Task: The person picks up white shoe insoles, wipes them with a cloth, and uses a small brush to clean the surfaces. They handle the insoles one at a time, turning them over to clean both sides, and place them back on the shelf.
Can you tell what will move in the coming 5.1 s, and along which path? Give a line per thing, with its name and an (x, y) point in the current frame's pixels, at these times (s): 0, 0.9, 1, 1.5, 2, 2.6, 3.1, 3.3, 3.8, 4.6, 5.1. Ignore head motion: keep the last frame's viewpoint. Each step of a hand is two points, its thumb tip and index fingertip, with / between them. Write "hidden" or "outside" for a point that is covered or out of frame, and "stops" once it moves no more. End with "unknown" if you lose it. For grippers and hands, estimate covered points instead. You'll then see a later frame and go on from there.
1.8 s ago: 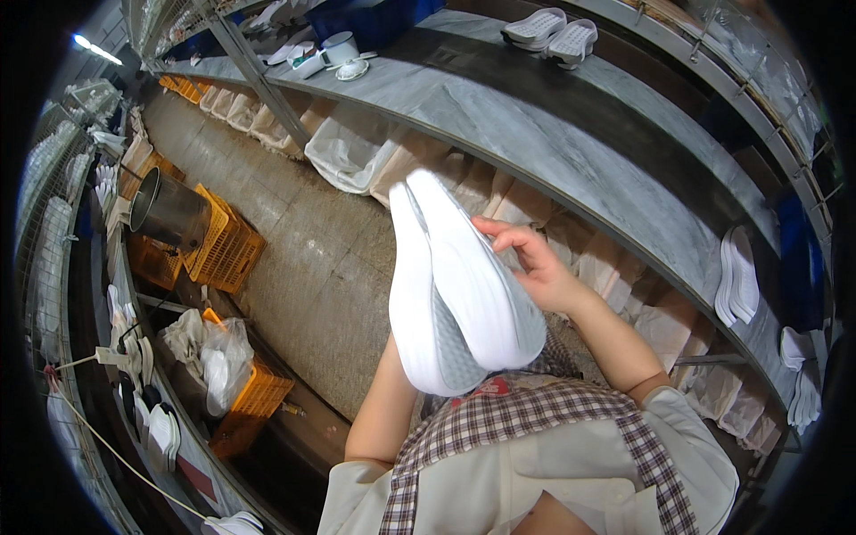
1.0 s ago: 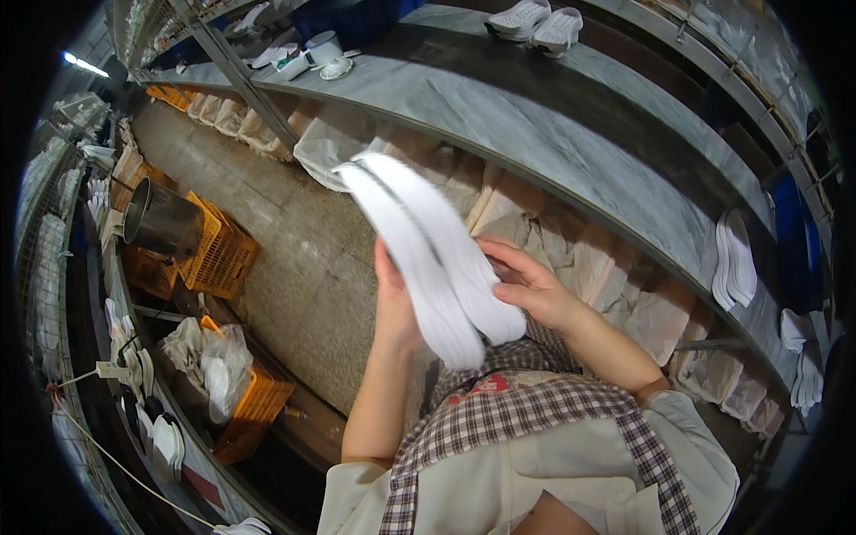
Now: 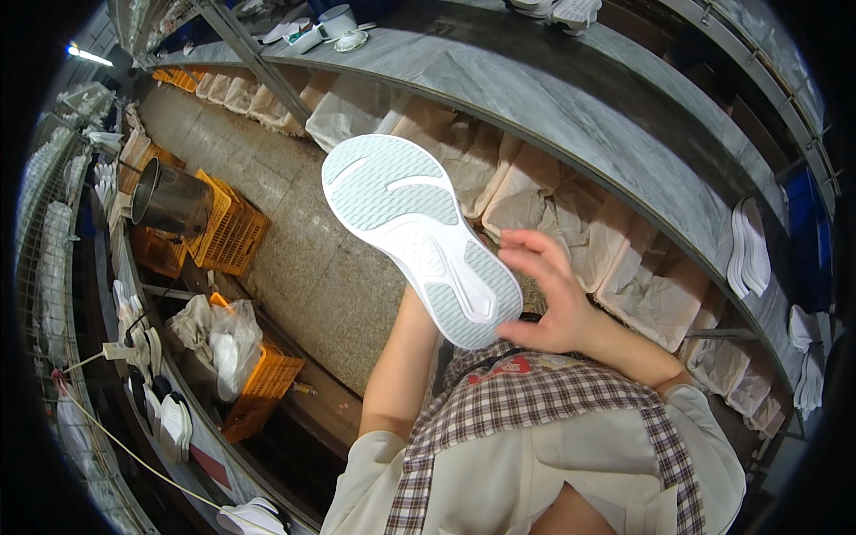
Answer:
white sole with grey tread: (420, 241) (707, 200) (715, 223) (712, 236) (714, 236) (714, 236) (714, 236) (714, 236) hidden hidden hidden
white sole with grey tread: hidden (438, 221) (447, 217) (489, 205) (539, 215) (734, 225) (728, 227) (716, 216) stops
white sole with black tread: outside outside outside outside outside outside outside outside outside (482, 12) (287, 105)
white sole with black tread: (530, 7) (530, 7) (530, 7) (530, 7) (530, 7) (530, 7) (530, 7) (530, 7) (530, 7) (462, 26) (294, 81)
left hand: (425, 219)/(452, 206) (428, 203)/(474, 184) (435, 200)/(480, 181) (481, 192)/(524, 178) (547, 207)/(554, 190) (572, 236)/(574, 218) (433, 264)/(435, 258) (407, 263)/(409, 257) (346, 218)/(348, 216) (353, 121)/(357, 119) (289, 105)/(303, 107)
right hand: (498, 331)/(497, 253) (724, 253)/(706, 226) (728, 267)/(714, 241) (726, 281)/(714, 263) (672, 278)/(660, 257) (741, 257)/(742, 246) (752, 250)/(758, 244) (722, 188)/(724, 182) (595, 54)/(595, 56) (535, 80)/(533, 75) (302, 101)/(311, 82)

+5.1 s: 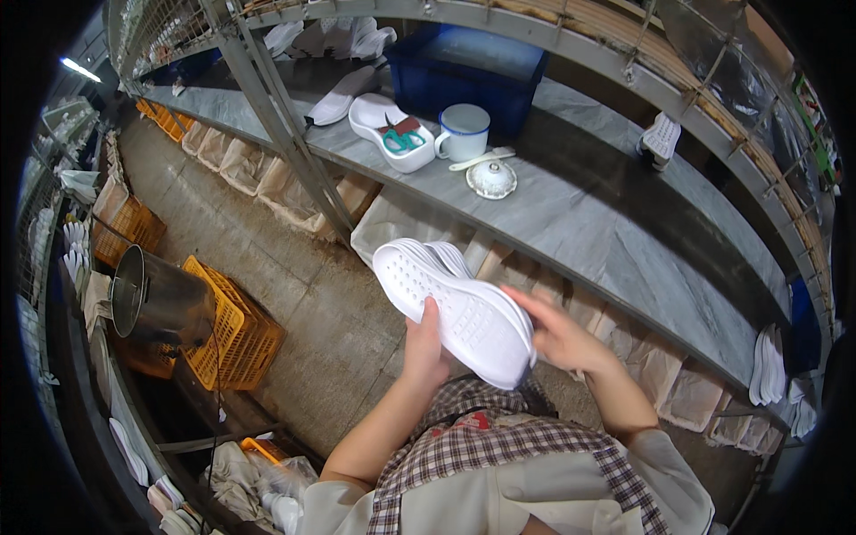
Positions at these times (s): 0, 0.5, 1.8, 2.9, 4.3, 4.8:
white sole with black tread: (452, 313) (454, 330) (457, 332) (428, 333) (412, 333) (407, 314)
white sole with black tread: (452, 265) (481, 315) (498, 327) (462, 329) (461, 312) (457, 289)
left hand: (436, 299)/(439, 288) (454, 328)/(480, 326) (445, 331)/(476, 319) (437, 337)/(457, 320) (422, 306)/(439, 286) (419, 315)/(422, 298)
right hand: (519, 342)/(507, 290) (482, 279)/(458, 278) (504, 289)/(477, 290) (445, 270)/(431, 304) (482, 305)/(467, 277) (511, 334)/(480, 307)

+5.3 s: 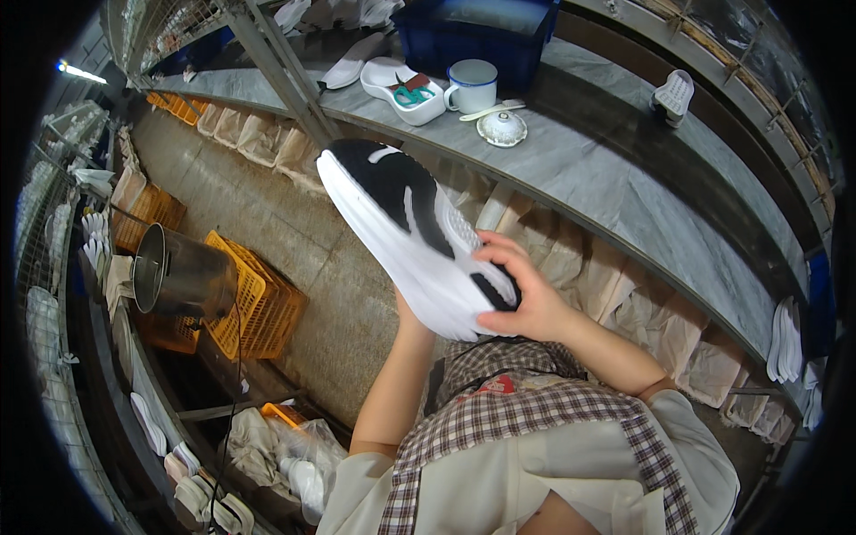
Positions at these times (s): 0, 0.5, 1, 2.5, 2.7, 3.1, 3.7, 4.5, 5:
white sole with black tread: (395, 261) (385, 254) (393, 254) (583, 220) (670, 230) (704, 226) stops
white sole with black tread: (425, 234) (538, 183) (513, 199) hidden (658, 203) (687, 224) (678, 237) stops
white sole with black tread: (673, 92) (673, 92) (673, 92) (673, 92) (673, 92) (673, 92) (659, 107) (634, 133) (438, 255)
white sole with black tread: (669, 114) (669, 114) (669, 114) (669, 114) (669, 114) hidden hidden (613, 154) (481, 232)
left hand: (427, 251)/(413, 228) (386, 258)/(413, 239) (392, 252)/(424, 241) (553, 245)/(549, 200) (603, 250)/(598, 200) (589, 284)/(586, 249) (555, 291)/(542, 265) (558, 255)/(538, 217) (436, 247)/(453, 234)
right hand: (486, 317)/(481, 245) (610, 214)/(560, 195) (592, 234)/(537, 214) (562, 262)/(613, 221) (671, 251)/(652, 231) (713, 232)/(695, 230) (686, 114)/(679, 113) (687, 205)/(669, 193) (505, 233)/(489, 204)

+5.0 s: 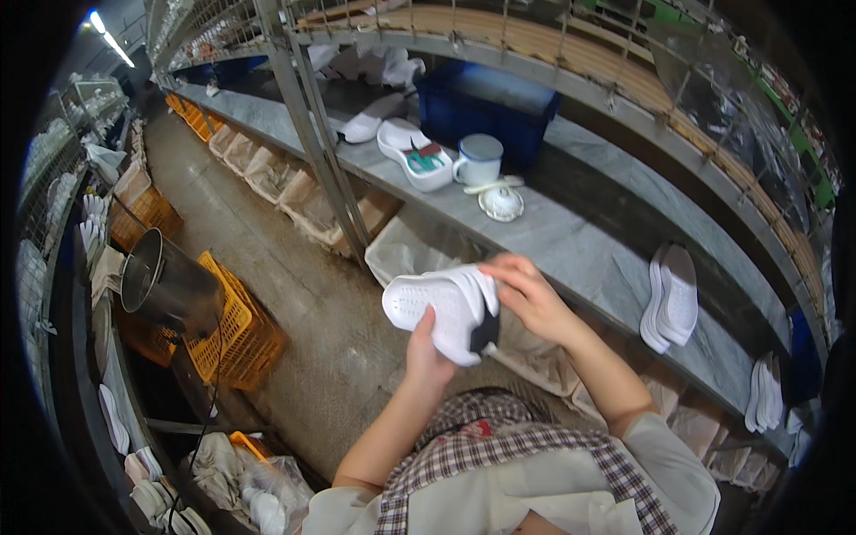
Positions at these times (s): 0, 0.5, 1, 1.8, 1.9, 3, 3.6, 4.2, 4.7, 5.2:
white sole with black tread: (433, 313) (434, 323) (441, 324) (416, 326) (415, 325) (412, 316) (399, 312) (401, 331) (403, 347) (398, 294)
white sole with black tread: (473, 297) (466, 311) (472, 314) (459, 297) (459, 296) (451, 291) (435, 294) (411, 310) (420, 306) (448, 291)
left hand: (432, 306)/(447, 296) (432, 314)/(456, 311) (441, 317)/(462, 310) (417, 320)/(440, 294) (419, 320)/(440, 293) (425, 310)/(426, 285) (409, 307)/(424, 288) (411, 307)/(441, 291) (419, 302)/(446, 292) (445, 300)/(473, 295)
right hand: (497, 298)/(485, 271) (472, 277)/(456, 268) (480, 284)/(467, 267) (482, 310)/(460, 290) (482, 311)/(461, 291) (489, 312)/(469, 293) (482, 370)/(464, 304) (480, 388)/(460, 311) (474, 393)/(475, 316) (468, 398)/(490, 319)

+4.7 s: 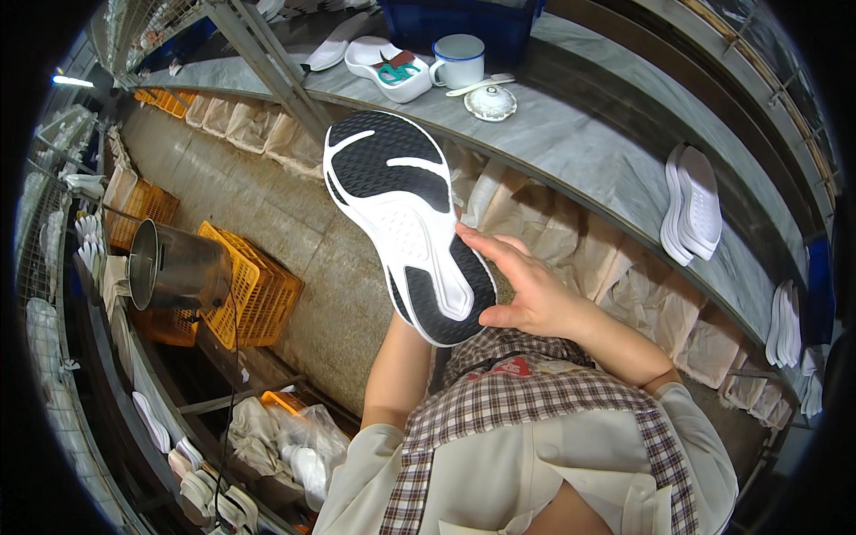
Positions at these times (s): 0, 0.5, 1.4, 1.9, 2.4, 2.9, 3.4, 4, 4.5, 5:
white sole with black tread: (393, 278) (385, 219) (448, 196) (631, 185) (651, 167) stops
white sole with black tread: (409, 227) (439, 207) (651, 183) (744, 256) (617, 188) (353, 262) (336, 266) (369, 269) (372, 272) (376, 285)
small white brush: (480, 84) (480, 84) (480, 84) (480, 84) (480, 84) (480, 84) (476, 58) (478, 57) (484, 47) (481, 47)
left hand: (406, 223)/(436, 208) (437, 217)/(469, 208) (453, 190)/(484, 172) (624, 178)/(619, 157) (604, 185)/(586, 155) (328, 277)/(342, 236) (313, 286)/(331, 236) (346, 289)/(366, 245) (347, 289)/(366, 250) (352, 297)/(371, 260)
right hand: (476, 326)/(468, 233) (473, 329)/(488, 234) (678, 227)/(654, 197) (748, 337)/(737, 290) (631, 292)/(650, 233) (437, 143)/(441, 130) (492, 57)/(498, 54) (493, 48)/(490, 53) (501, 50)/(503, 51) (498, 56)/(500, 57)

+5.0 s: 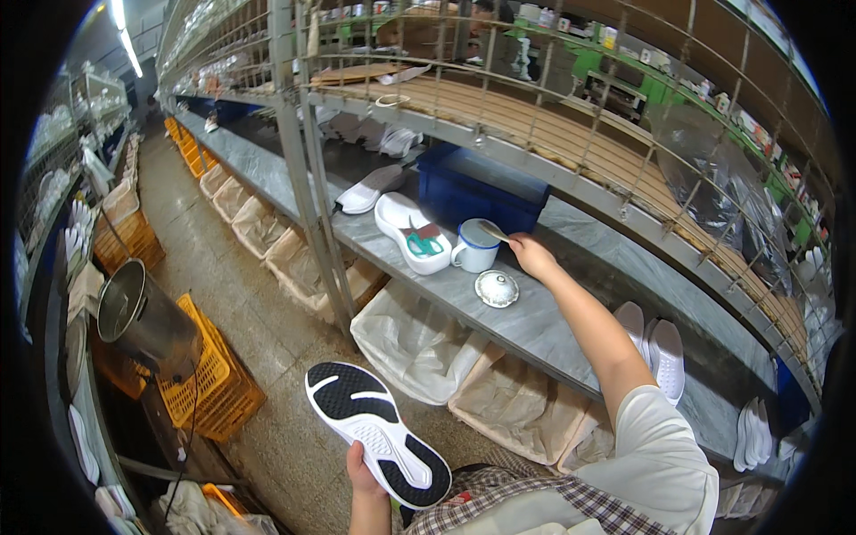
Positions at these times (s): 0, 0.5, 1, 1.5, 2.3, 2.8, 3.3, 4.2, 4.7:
white sole with black tread: (377, 435) (373, 437) (374, 432) (377, 437) (386, 435) (388, 434) (379, 432) (404, 448) (403, 446)
small white brush: (498, 234) (499, 231) (494, 275) (466, 349) (462, 364) (467, 363) (453, 355) (438, 449) (439, 453)
left hand: (354, 441)/(374, 412) (351, 445)/(372, 416) (350, 438)/(376, 410) (354, 441)/(380, 416) (341, 423)/(371, 399) (347, 424)/(387, 402) (338, 424)/(379, 397) (367, 439)/(408, 428) (370, 438)/(408, 428)
right hand: (510, 244)/(510, 244) (513, 243)/(516, 252) (512, 285)/(501, 293) (488, 355)/(478, 354) (476, 373)/(468, 369) (486, 372)/(468, 378) (483, 374)/(471, 369) (473, 459)/(462, 448) (473, 463)/(461, 453)

